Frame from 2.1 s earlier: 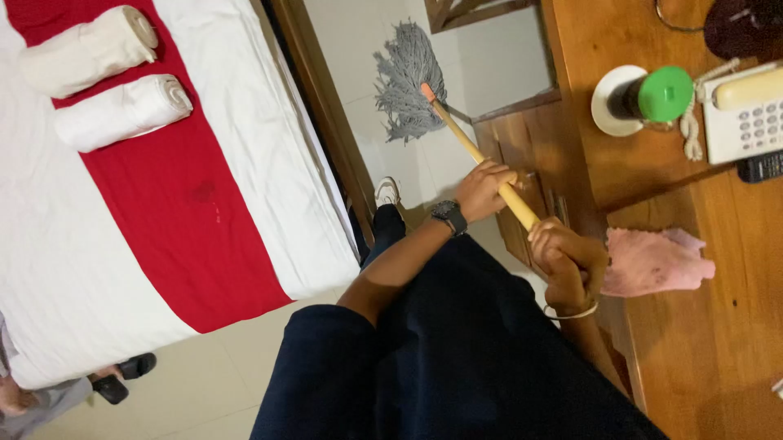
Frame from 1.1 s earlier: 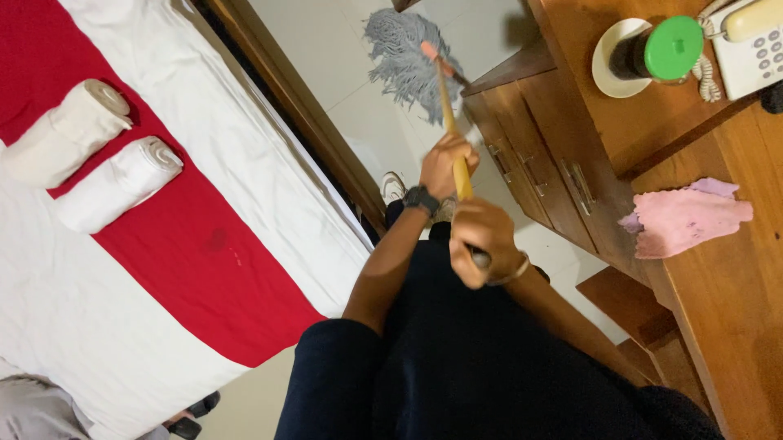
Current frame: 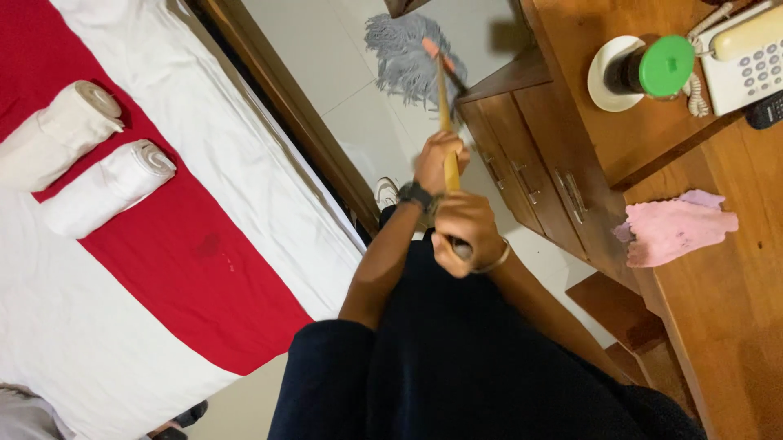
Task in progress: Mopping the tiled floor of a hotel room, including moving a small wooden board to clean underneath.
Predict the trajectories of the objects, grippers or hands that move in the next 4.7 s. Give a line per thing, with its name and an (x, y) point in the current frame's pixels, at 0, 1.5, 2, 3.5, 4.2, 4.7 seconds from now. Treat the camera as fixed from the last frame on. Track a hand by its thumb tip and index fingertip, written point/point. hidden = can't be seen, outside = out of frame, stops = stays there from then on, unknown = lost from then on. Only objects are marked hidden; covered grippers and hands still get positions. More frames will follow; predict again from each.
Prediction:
gray string mop with yellow handle: (444, 104) (433, 98) (430, 114) (395, 184) (353, 232) (333, 240)
left hand: (469, 155)/(451, 160) (404, 127)/(408, 143) (381, 140)/(398, 151) (476, 145)/(451, 140) (414, 175)/(400, 177) (397, 180)/(391, 180)
right hand: (432, 230)/(453, 244) (372, 157)/(382, 168) (375, 146)/(392, 169) (525, 197)/(506, 205) (410, 260)/(424, 274) (385, 253)/(397, 269)

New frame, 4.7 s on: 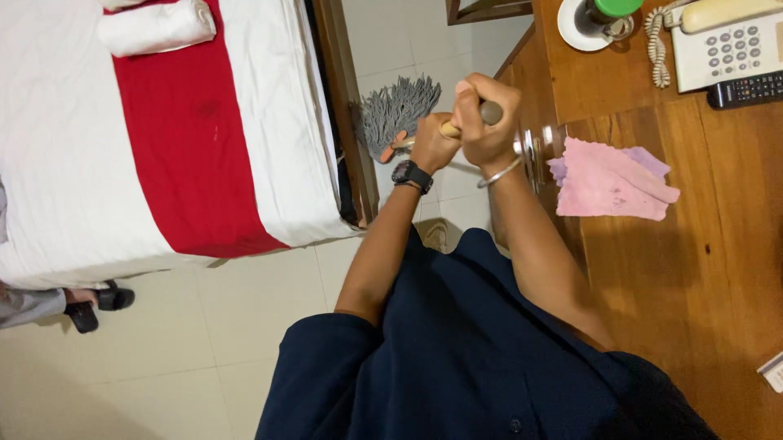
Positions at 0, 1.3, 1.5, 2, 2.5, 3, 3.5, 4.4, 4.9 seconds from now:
gray string mop with yellow handle: (406, 138) (422, 111) (418, 113) (410, 124) (417, 125) (453, 153) (467, 168) (441, 118) (439, 116)
left hand: (465, 135)/(460, 135) (503, 131)/(486, 146) (472, 127)/(455, 134) (456, 142)/(449, 137) (471, 129)/(462, 131) (465, 161)/(458, 154) (491, 157)/(473, 165) (474, 147)/(461, 148) (465, 174)/(463, 169)
right hand: (463, 90)/(465, 119) (651, 249)/(648, 219) (460, 179)/(494, 194) (449, 158)/(466, 176) (484, 149)/(490, 155) (476, 200)/(460, 204) (516, 259)/(513, 270) (484, 173)/(487, 184) (494, 200)/(489, 215)

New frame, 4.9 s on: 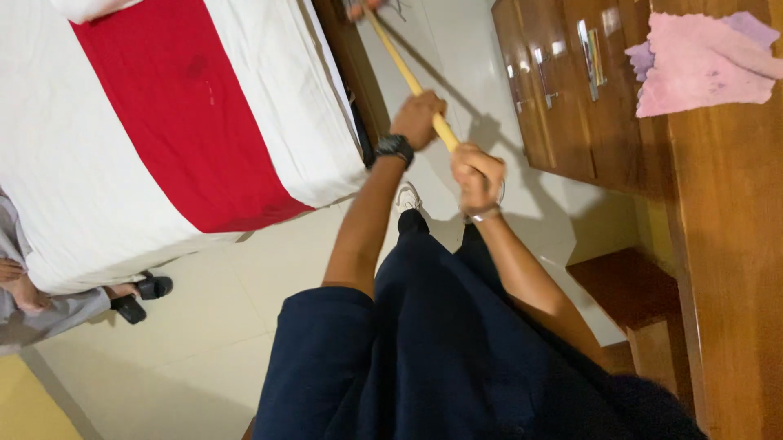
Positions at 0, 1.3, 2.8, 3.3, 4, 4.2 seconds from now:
gray string mop with yellow handle: (398, 59) (405, 16) outside outside outside outside
left hand: (442, 120)/(438, 116) (443, 64)/(429, 80) outside outside outside (478, 7)/outside
right hand: (463, 162)/(460, 177) (383, 139)/(417, 148) (445, 13)/(463, 27) (509, 22)/(517, 44) outside (503, 4)/(504, 35)

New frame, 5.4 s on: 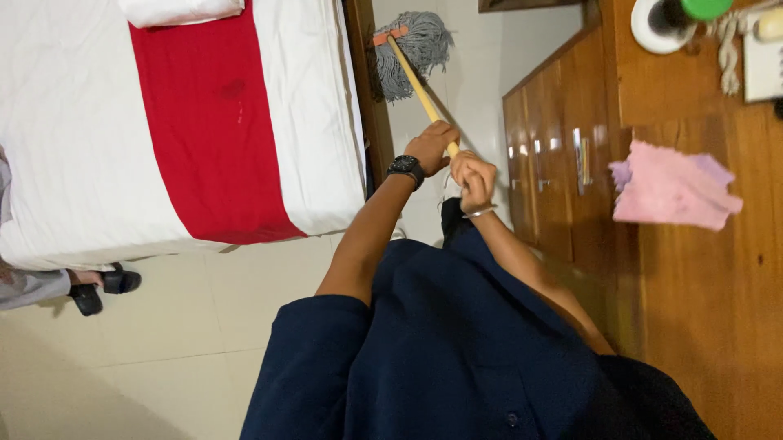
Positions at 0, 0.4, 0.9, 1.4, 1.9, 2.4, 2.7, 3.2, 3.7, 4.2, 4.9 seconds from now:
gray string mop with yellow handle: (417, 88) (436, 164) (429, 172) (420, 138) (440, 147) (428, 99) (455, 149) (438, 151) (422, 82) (487, 116) (508, 212)
left hand: (449, 159)/(455, 140) (491, 233)/(491, 224) (465, 235)/(471, 231) (446, 215)/(440, 206) (473, 202)/(463, 204) (449, 164)/(446, 156) (482, 213)/(472, 209) (448, 195)/(434, 207) (439, 133)/(428, 119) (492, 193)/(491, 183) (521, 286)/(518, 281)
right hand: (462, 168)/(460, 188) (528, 275)/(524, 298) (476, 296)/(489, 308) (443, 246)/(445, 263) (451, 229)/(456, 249) (430, 162)/(434, 181) (475, 235)/(477, 260) (408, 246)/(428, 254) (408, 157)/(412, 170) (497, 212)/(491, 231) (542, 321)/(536, 349)

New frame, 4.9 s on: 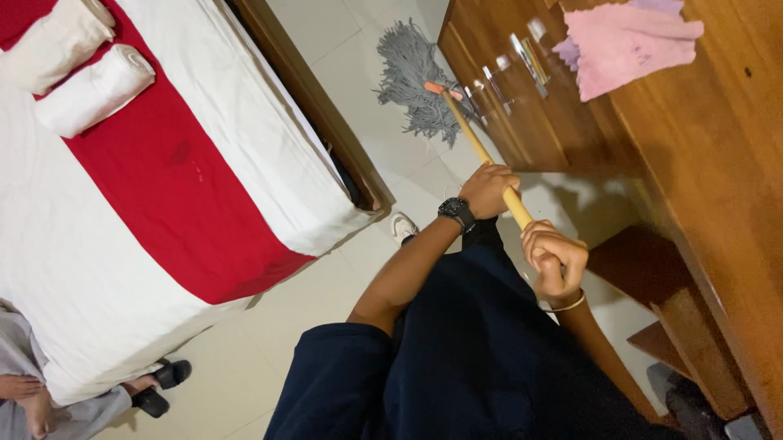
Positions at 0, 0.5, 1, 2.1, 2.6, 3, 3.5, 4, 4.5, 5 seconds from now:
gray string mop with yellow handle: (469, 132) (469, 149) (488, 189) (452, 193) (410, 193) (430, 240) (428, 251) (400, 194) (450, 255) (404, 208)
left hand: (511, 197)/(507, 194) (507, 203)/(497, 200) (518, 231)/(505, 230) (470, 218)/(459, 222) (443, 228)/(436, 230) (478, 264)/(470, 268) (476, 257)/(467, 268) (453, 236)/(448, 238) (522, 292)/(510, 289) (459, 244)/(448, 243)
right hand: (533, 243)/(538, 271) (507, 258)/(518, 283) (539, 316)/(546, 332) (459, 316)/(471, 322) (442, 325)/(464, 331) (504, 384)/(526, 388) (521, 381)/(518, 384) (479, 300)/(480, 316) (572, 380)/(575, 388) (477, 306)/(482, 318)

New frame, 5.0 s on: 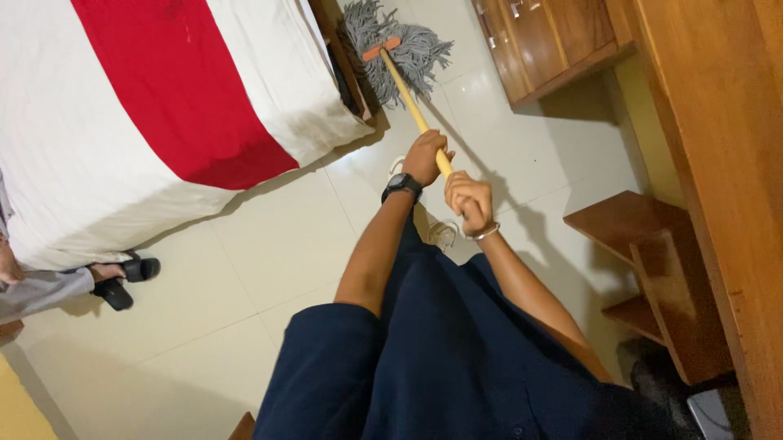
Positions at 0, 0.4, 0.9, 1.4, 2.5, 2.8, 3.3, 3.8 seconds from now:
gray string mop with yellow handle: (405, 94) (406, 72) outside (362, 6) outside outside (431, 1) (491, 81)
left hand: (456, 156)/(445, 154) (462, 125)/(447, 138) (405, 29)/(398, 39) (407, 48)/(393, 70) (389, 52)/(374, 52) (404, 61)/(391, 58) (460, 108)/(447, 104) (512, 165)/(498, 163)
right hand: (458, 195)/(462, 214) (457, 167)/(466, 192) (366, 28)/(384, 61) (366, 72)/(385, 99) (349, 62)/(354, 78) (372, 66)/(376, 83) (437, 130)/(438, 149) (501, 205)/(503, 228)

